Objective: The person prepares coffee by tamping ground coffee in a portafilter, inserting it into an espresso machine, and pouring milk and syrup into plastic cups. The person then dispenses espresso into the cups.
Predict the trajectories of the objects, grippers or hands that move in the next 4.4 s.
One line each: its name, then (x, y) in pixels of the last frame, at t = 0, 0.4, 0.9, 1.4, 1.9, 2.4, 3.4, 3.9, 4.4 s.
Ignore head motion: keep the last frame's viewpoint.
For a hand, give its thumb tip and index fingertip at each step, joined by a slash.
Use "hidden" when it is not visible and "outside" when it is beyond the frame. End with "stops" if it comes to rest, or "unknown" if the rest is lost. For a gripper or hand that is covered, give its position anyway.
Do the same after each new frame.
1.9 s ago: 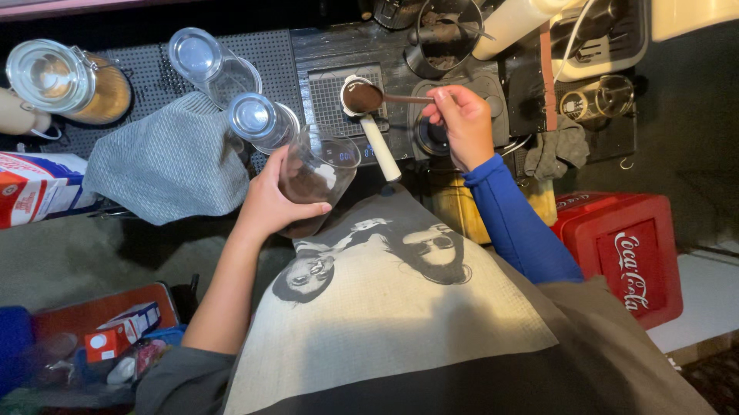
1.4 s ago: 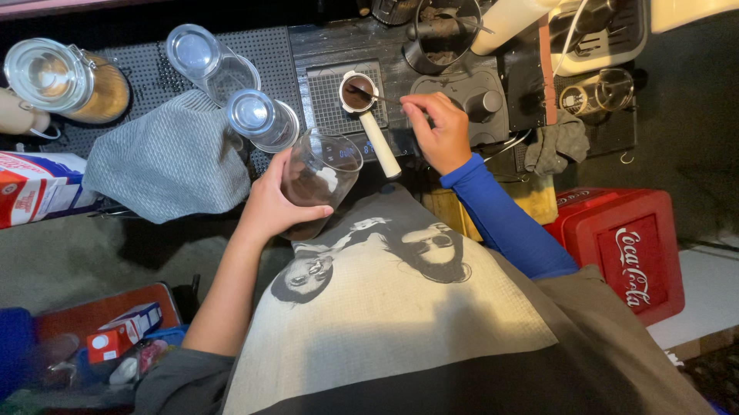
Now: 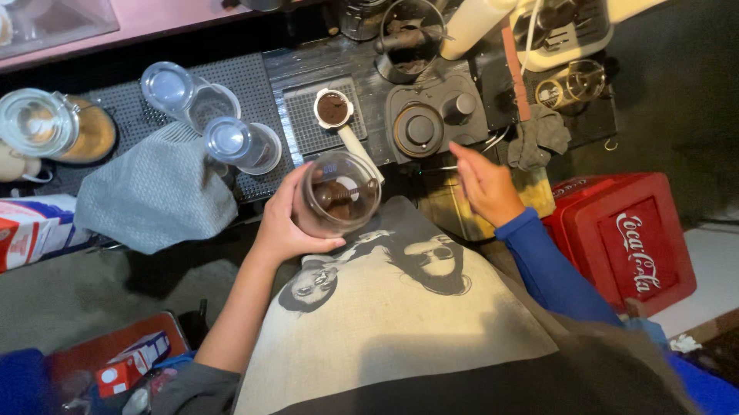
clear jar of ground coffee: (337, 196) (374, 111) (341, 78) (402, 173) (397, 187) (396, 190) outside hidden hidden
brown coffee scoop: (344, 196) (386, 111) (366, 72) (411, 158) hidden hidden hidden hidden hidden
black jar lid with gold center: (417, 129) (417, 129) (411, 130) (454, 95) (410, 125) (405, 137) hidden hidden hidden
left hand: (340, 243)/(312, 163) (393, 173)/(339, 78) (373, 142)/(309, 43) (392, 223)/(387, 132) (399, 204)/(390, 143) (396, 206)/(384, 152) (375, 44)/outside (375, 179)/(361, 210) (379, 164)/(365, 200)
right hand: (464, 167)/(456, 161) (440, 205)/(451, 130) (414, 145)/(413, 87) (500, 130)/(486, 74) (420, 146)/(400, 104) (392, 143)/(371, 132) unknown

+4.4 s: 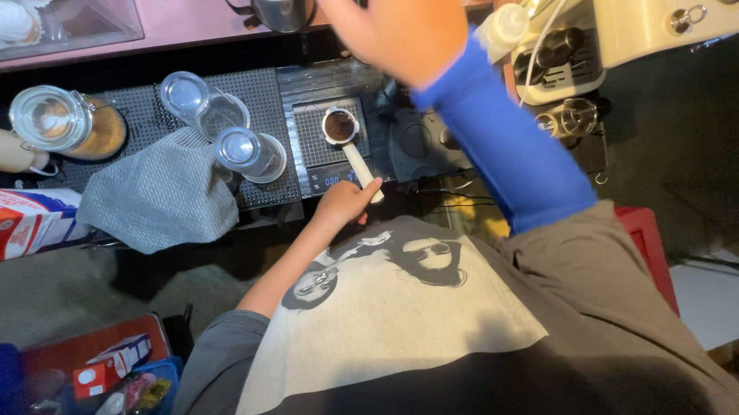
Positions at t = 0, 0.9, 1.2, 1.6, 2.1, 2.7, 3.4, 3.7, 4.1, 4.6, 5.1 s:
white-handled portafilter: (350, 148) (358, 148) (373, 160) (383, 168) (383, 167) (385, 170) (376, 161) (358, 142) (360, 151) (391, 181) (394, 181)
round black coffee distributor: hidden hidden hidden hidden hidden hidden hidden hidden hidden (422, 149) (415, 163)
left hand: (379, 181)/(364, 215) (363, 195)/(357, 177) (361, 206)/(362, 192) (365, 211)/(367, 197) (364, 210)/(366, 197) (359, 209)/(365, 196) (339, 194)/(350, 187) (333, 186)/(339, 176) (340, 195)/(344, 183) (377, 217)/(374, 204) (382, 216)/(378, 204)

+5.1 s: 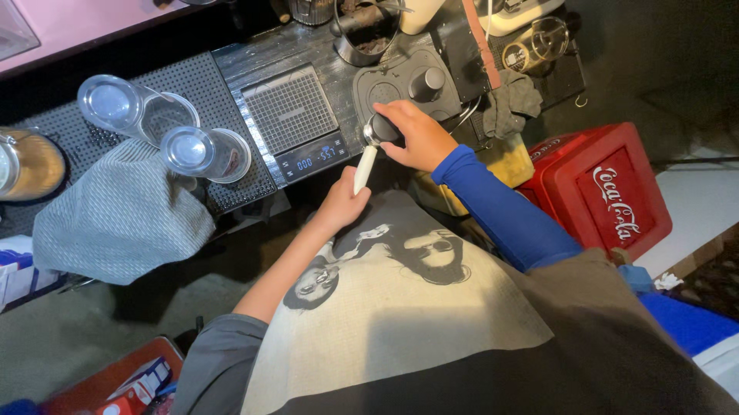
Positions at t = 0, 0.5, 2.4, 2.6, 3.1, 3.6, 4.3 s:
black-handled tamper: hidden hidden hidden (374, 104) (383, 123) stops
left hand: (366, 189)/(359, 177) (365, 188)/(357, 177) (368, 177)/(360, 179) stops
right hand: (385, 147)/(376, 106) (370, 134)/(393, 107) unknown

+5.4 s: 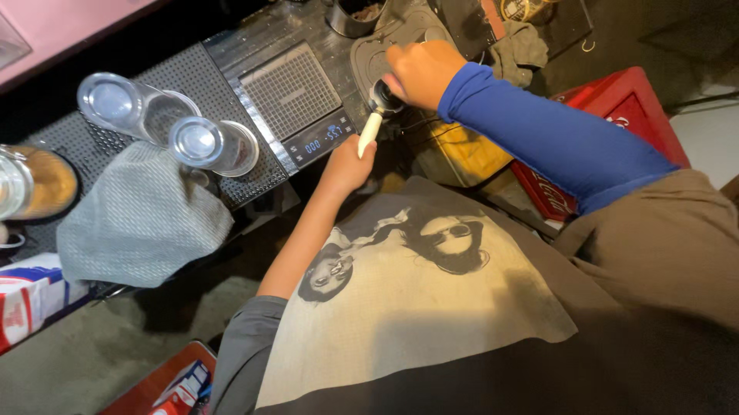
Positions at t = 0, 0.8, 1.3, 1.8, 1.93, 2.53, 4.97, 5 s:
white-handled portafilter: (376, 116) (353, 125) (445, 102) (572, 74) (557, 81) (565, 86) (439, 92) (438, 92)
black-handled tamper: (389, 93) hidden hidden outside stops
left hand: (373, 142)/(363, 149) (350, 164)/(346, 167) (431, 144)/(422, 141) (541, 115)/(523, 115) (541, 114)/(523, 117) (549, 115)/(526, 120) (437, 134)/(439, 129) (437, 134)/(439, 129)

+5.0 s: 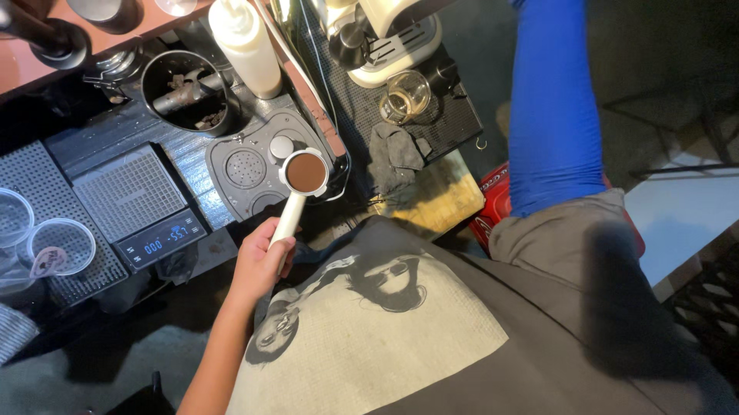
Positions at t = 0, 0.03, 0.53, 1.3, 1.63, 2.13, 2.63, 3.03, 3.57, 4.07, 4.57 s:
white-handled portafilter: (297, 196) (297, 196) (295, 193) (336, 185) (342, 188) (410, 153) (486, 42) (428, 58) (373, 51) (354, 54) (400, 66)
round metal puck screen: hidden hidden hidden (360, 166) (362, 168) (424, 132) (505, 15) (437, 19) hidden hidden hidden
small glass measuring cup: (406, 98) (406, 98) (406, 98) (406, 98) (406, 98) (406, 98) (406, 98) (357, 113) (365, 128) (373, 121) (375, 119)
left hand: (291, 240)/(297, 233) (291, 240)/(297, 233) (292, 236)/(298, 229) (322, 227)/(326, 219) (328, 229)/(333, 222) (390, 194)/(395, 193) (394, 125)/(391, 62) (359, 142)/(353, 89) (372, 145)/(345, 96) (381, 151)/(358, 88) (429, 21)/outside

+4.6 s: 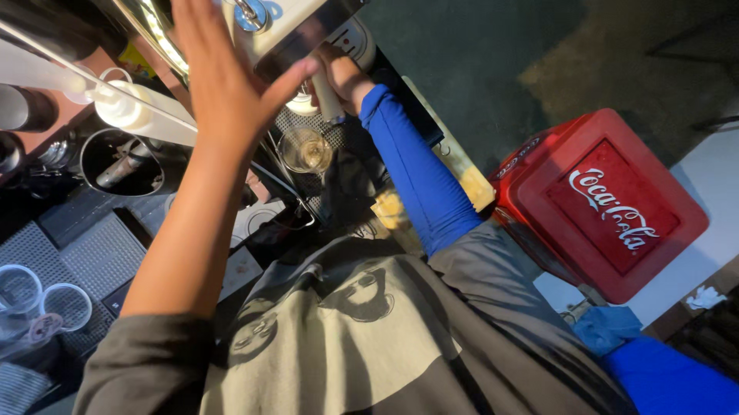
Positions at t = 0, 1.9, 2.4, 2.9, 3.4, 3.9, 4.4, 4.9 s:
white-handled portafilter: (326, 92) (347, 70) stops
clear plastic cup: (15, 296) (15, 296) (15, 296) (15, 296) (15, 296) (15, 296) outside outside
right hand: (311, 42)/(299, 68) (325, 46)/(326, 31) outside (456, 13)/outside (260, 373)/(131, 289) outside outside outside

